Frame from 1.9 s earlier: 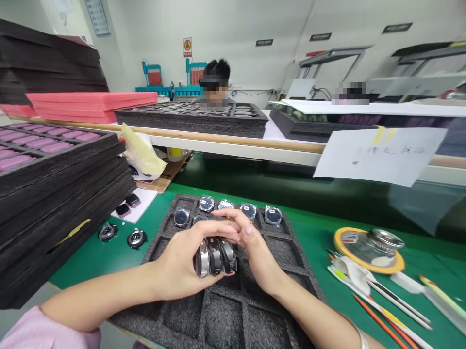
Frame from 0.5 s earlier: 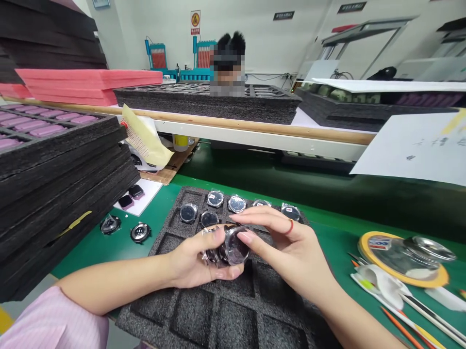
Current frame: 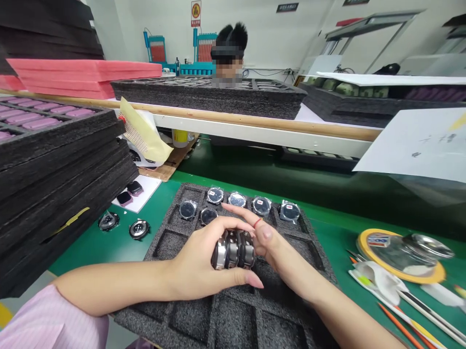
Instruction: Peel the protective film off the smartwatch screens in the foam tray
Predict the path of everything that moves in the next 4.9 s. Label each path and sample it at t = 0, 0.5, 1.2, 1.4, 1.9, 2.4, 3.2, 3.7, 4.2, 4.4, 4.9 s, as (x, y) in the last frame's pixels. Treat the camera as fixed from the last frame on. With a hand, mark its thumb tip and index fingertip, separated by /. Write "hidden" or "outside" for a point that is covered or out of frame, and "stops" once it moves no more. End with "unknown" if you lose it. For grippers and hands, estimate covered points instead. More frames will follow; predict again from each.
dark round smartwatch: (246, 250) (256, 256) (246, 248) (242, 250) (231, 245) stops
dark round smartwatch: (232, 249) (244, 253) (233, 246) (227, 244) (212, 250) (211, 252) hidden hidden hidden hidden hidden
silver smartwatch with arrow sticker: (220, 252) (231, 253) (220, 245) (215, 240) (204, 250) (204, 252) hidden hidden hidden hidden hidden
clear screen film: hidden hidden hidden (246, 250) (270, 278) (287, 208) (271, 207) (267, 214) (266, 211) (260, 207) (243, 235)
left hand: (265, 290)/(250, 233) (256, 280)/(258, 216) (267, 265)/(264, 237) (245, 243)/(258, 251) (226, 218)/(248, 243) (223, 219)/(251, 242) (224, 217)/(252, 239) (226, 217)/(252, 239) (225, 216)/(250, 238) (225, 216)/(250, 237) (226, 216)/(244, 247)
right hand: (254, 219)/(224, 205) (216, 276)/(233, 190) (219, 274)/(238, 193) (240, 266)/(229, 228) (272, 267)/(282, 272) (277, 207)/(284, 200) (266, 206)/(274, 184) (264, 215)/(266, 216) (267, 207)/(268, 211) (259, 212)/(261, 205) (249, 230)/(249, 232)

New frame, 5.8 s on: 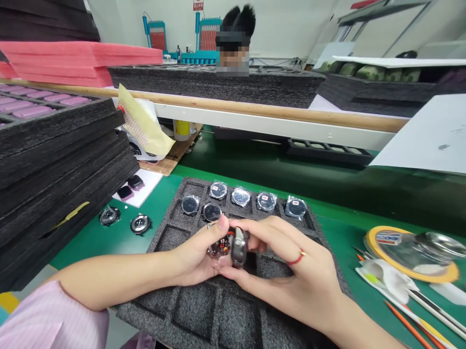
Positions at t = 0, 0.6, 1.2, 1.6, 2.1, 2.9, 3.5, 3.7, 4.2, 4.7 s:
dark round smartwatch: (239, 247) (240, 238) (231, 231) (236, 237) (239, 236) (242, 237) (245, 238) (244, 238) (240, 237) (240, 237)
small clear film with green dot: hidden (236, 238) (233, 232) (246, 249) (270, 215) (265, 212) (258, 213) (252, 219) (236, 248) (234, 246)
left hand: (228, 211)/(242, 246) (227, 210)/(242, 238) (225, 207)/(241, 233) (228, 210)/(240, 240) (231, 208)/(253, 238) (230, 208)/(251, 240) (234, 207)/(253, 247) (234, 208)/(253, 249) (231, 210)/(239, 249) (231, 209)/(245, 246)
right hand: (231, 257)/(229, 224) (249, 231)/(258, 241) (248, 234)/(248, 223) (241, 236)/(247, 244) (267, 205)/(263, 194) (264, 204)/(265, 206) (259, 204)/(261, 208) (253, 215)/(258, 221) (236, 248)/(235, 249) (238, 237)/(237, 244)

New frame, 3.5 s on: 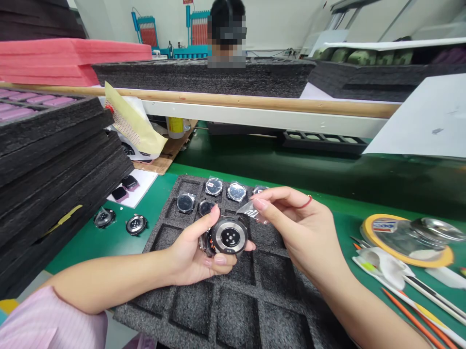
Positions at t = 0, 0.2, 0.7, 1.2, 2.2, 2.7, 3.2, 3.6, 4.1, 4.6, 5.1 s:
dark round smartwatch: (230, 236) (230, 236) (226, 234) (225, 235) (318, 245) (341, 286) (323, 287) stops
dark round smartwatch: (210, 243) (211, 243) (212, 244) (213, 244) (222, 242) (223, 240) (234, 250) (234, 251) (236, 255) (235, 252) (236, 251)
silver smartwatch with arrow sticker: hidden hidden hidden hidden (211, 244) (212, 244) (214, 249) (210, 256) stops
small clear film with green dot: (250, 208) (243, 215) (227, 245) (226, 243) hidden hidden hidden hidden hidden hidden hidden
clear screen film: hidden hidden hidden hidden hidden hidden hidden (234, 251) (238, 256) (272, 226) (285, 221)
left hand: (225, 204)/(246, 244) (225, 204)/(245, 245) (223, 207)/(232, 246) (223, 206)/(238, 243) (240, 225)/(237, 230) (235, 228)/(239, 228) (234, 217)/(251, 244) (226, 216)/(254, 251) (230, 218)/(248, 254) (231, 216)/(255, 248) (228, 213)/(259, 244)
right hand: (250, 199)/(252, 203) (244, 211)/(249, 217) (227, 246)/(226, 247) (229, 234)/(229, 241) (306, 231)/(305, 224) (339, 317)/(323, 276) (307, 307)/(299, 269) (242, 244)/(240, 227) (248, 255)/(257, 261) (286, 214)/(287, 204) (276, 210)/(279, 211)

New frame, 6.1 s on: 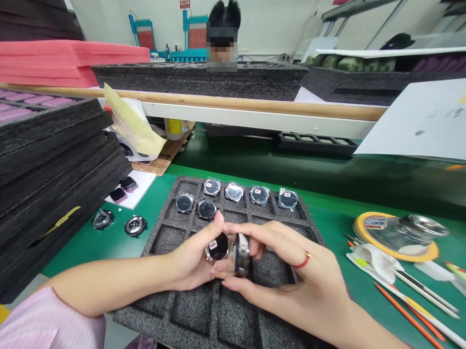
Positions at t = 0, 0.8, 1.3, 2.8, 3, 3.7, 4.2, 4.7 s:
dark round smartwatch: (242, 255) (234, 237) (237, 241) (237, 241) (238, 241) (238, 241) (243, 248) (274, 266)
silver smartwatch with arrow sticker: (218, 247) (212, 246) (213, 250) (214, 247) (215, 248) (215, 249) (220, 256) (221, 237)
small clear film with green dot: hidden (234, 241) (247, 248) (260, 218) (247, 240) (236, 242) hidden hidden
left hand: (227, 211)/(242, 255) (224, 210)/(244, 220) (228, 211)/(244, 246) (231, 212)/(256, 233) (231, 211)/(249, 254) (232, 214)/(246, 252) (234, 218)/(251, 257) (234, 216)/(237, 235)
right hand: (228, 266)/(230, 227) (246, 255)/(244, 263) (243, 242)/(251, 249) (261, 209)/(263, 213) (251, 231)/(249, 233) (249, 230)/(240, 219) (235, 243)/(228, 235) (272, 261)/(267, 252)

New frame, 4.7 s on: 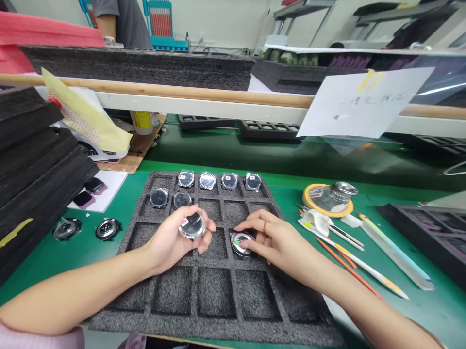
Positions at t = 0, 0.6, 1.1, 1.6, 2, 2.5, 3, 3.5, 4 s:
silver smartwatch with arrow sticker: (192, 225) (205, 232) (204, 228) (203, 229) (203, 230) (203, 230) (204, 230) (212, 232) (213, 242)
clear screen film: (192, 225) (205, 232) (209, 242) (231, 194) (229, 195) (223, 199) (220, 202) (237, 204) hidden
white wiping cloth: (317, 222) (317, 222) (317, 222) (317, 222) (317, 222) (317, 222) (317, 222) (317, 222) (344, 210)
left hand: (202, 204)/(206, 221) (204, 204)/(221, 217) (197, 198)/(218, 222) (195, 197)/(222, 223) (195, 198)/(222, 224) (196, 199)/(224, 224) (197, 199)/(225, 224) (215, 207)/(226, 222) (229, 225)/(228, 237)
right hand: (241, 238)/(237, 231) (206, 225)/(204, 211) (212, 238)/(226, 238) (239, 186)/(240, 176) (236, 185)/(237, 185) (231, 187)/(233, 188) (223, 191)/(227, 192) (239, 205)/(232, 200) (338, 197)/(339, 202)

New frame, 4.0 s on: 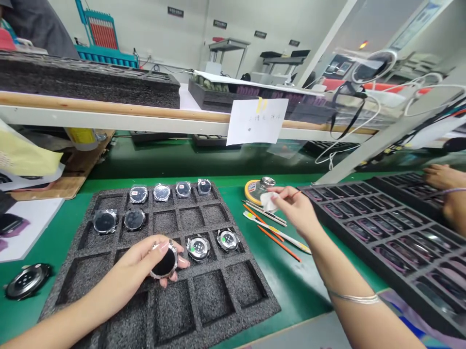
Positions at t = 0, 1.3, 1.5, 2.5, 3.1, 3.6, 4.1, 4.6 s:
silver smartwatch with arrow sticker: (163, 260) (172, 262) (172, 262) (164, 261) (173, 260) (172, 260) (165, 255) (162, 249)
white wiping cloth: (269, 202) (186, 255) (186, 244) (163, 278) (184, 272) (220, 222) (241, 227) (241, 227)
left hand: (175, 239)/(181, 250) (181, 287)/(182, 250) (182, 284)/(183, 250) (180, 286)/(178, 260) (179, 287)/(185, 250) (179, 284)/(181, 246) (178, 277)/(174, 238) (176, 271)/(170, 232)
right hand: (264, 192)/(266, 195) (180, 248)/(186, 257) (183, 244)/(180, 248) (168, 270)/(167, 275) (182, 267)/(179, 270) (213, 217)/(215, 218) (182, 242)/(170, 224) (192, 210)/(188, 210)

